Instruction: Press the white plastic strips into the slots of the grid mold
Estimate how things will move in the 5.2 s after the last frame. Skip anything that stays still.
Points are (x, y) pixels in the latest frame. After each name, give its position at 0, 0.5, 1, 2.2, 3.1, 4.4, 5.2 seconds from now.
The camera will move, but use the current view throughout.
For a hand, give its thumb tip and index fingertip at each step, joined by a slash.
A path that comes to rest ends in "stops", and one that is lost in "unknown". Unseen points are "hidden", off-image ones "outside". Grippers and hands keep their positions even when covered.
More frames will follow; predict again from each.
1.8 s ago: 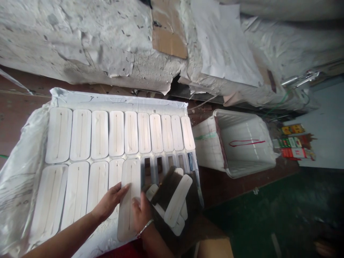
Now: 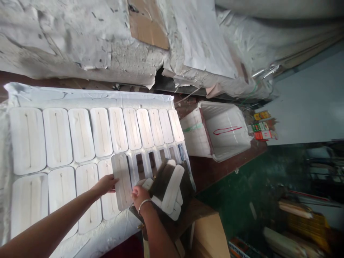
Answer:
white strip with olive fabric: (123, 181) (133, 182) (138, 188) (122, 186) (129, 183) (136, 180) (136, 180)
white strip with olive fabric: (173, 188) (173, 188) (173, 188) (106, 136) (111, 132) stops
white strip with olive fabric: (154, 199) (150, 190) (153, 195) (88, 149) stops
left hand: (124, 180)/(119, 180) (127, 180)/(122, 180) (128, 181)/(123, 181) (123, 179)/(118, 185) (125, 178)/(118, 185) (130, 187)/(124, 166) (128, 201)/(125, 182)
right hand: (133, 195)/(132, 189) (141, 206)/(145, 192) (142, 194)/(145, 181) (92, 116)/(98, 119) (131, 181)/(133, 182) (131, 183)/(134, 186) (179, 184)/(179, 187)

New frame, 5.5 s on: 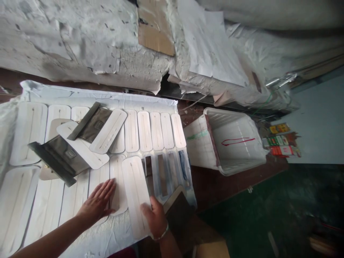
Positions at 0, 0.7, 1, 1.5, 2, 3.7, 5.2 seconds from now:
white strip with olive fabric: (137, 196) (131, 180) (134, 181) (134, 182) (138, 182) (147, 181) (147, 181)
white strip with olive fabric: (176, 208) (176, 208) (176, 208) (176, 208) (176, 208) (148, 191) (152, 179)
left hand: (116, 210)/(115, 186) (114, 201)/(115, 184) (126, 185)/(126, 169) (131, 179)/(132, 161) (133, 179)/(134, 160) (143, 173)/(138, 164) (143, 177)/(146, 165)
right hand: (144, 205)/(145, 208) (137, 185)/(143, 190) (139, 187)/(143, 193) (139, 189)/(141, 195) (140, 186)/(141, 188) (150, 190)/(148, 191) (157, 182)/(156, 183)

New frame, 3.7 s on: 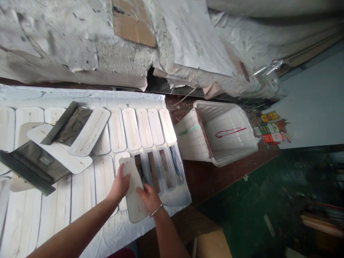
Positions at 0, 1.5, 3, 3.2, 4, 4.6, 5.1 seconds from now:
white strip with olive fabric: (133, 190) (139, 177) (154, 185) stops
white strip with olive fabric: (90, 132) (90, 132) (112, 149) (142, 176) (149, 182) (155, 178) (154, 179)
left hand: (128, 173)/(123, 164) (131, 176)/(133, 164) (106, 166)/(104, 170) (135, 190)/(132, 197) (147, 168)/(150, 169) (152, 161)/(148, 157) (150, 157)/(148, 158)
right hand: (136, 189)/(135, 190) (146, 180)/(146, 181) (130, 181)/(133, 172) (143, 175)/(143, 173) (158, 182)/(154, 179) (163, 179)/(165, 184) (162, 177)/(162, 181)

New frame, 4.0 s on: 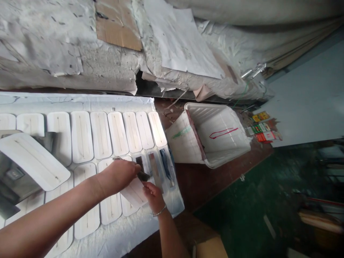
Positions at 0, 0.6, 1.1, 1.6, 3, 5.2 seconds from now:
white strip with olive fabric: (134, 189) (144, 184) (143, 185) (145, 183) stops
white strip with olive fabric: (33, 161) (33, 161) (33, 161) (33, 161) (33, 161) (59, 164)
left hand: (130, 173)/(134, 175) (139, 166)/(135, 162) (137, 162)/(135, 163) (138, 161)/(136, 162) (136, 182)/(138, 162) (86, 191)/(89, 189)
right hand: (143, 188)/(140, 185) (151, 184)/(153, 190) (150, 183)/(151, 187) (148, 181)/(148, 179) (150, 188)/(151, 192) (80, 191)/(103, 160)

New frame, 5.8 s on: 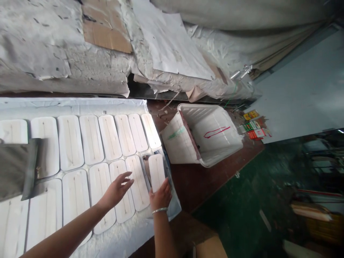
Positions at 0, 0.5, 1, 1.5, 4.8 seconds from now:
white strip with olive fabric: (157, 173) (154, 171) (151, 173) (151, 174) (152, 179)
left hand: (133, 179)/(131, 174) (151, 168)/(149, 171) (143, 163)/(142, 167) (145, 158)/(145, 155) unknown
right hand: (155, 190)/(168, 179) (152, 185)/(164, 177) (152, 182)/(159, 174) (153, 182)/(159, 175) unknown

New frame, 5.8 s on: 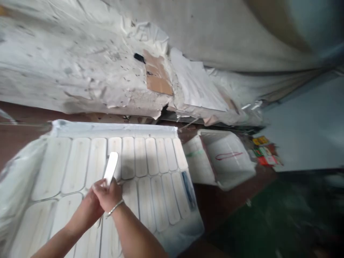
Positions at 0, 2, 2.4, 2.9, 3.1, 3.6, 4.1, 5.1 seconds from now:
white strip with olive fabric: (111, 170) (197, 192) (202, 199) (201, 199) (202, 199) (199, 196) (202, 196) (195, 196)
left hand: (106, 196)/(108, 189) (189, 182)/(189, 180) (191, 186)/(189, 185) (192, 187)/(188, 189) (192, 186)/(188, 188) (188, 184)/(184, 174) (188, 178)/(187, 181) (190, 177)/(187, 174)

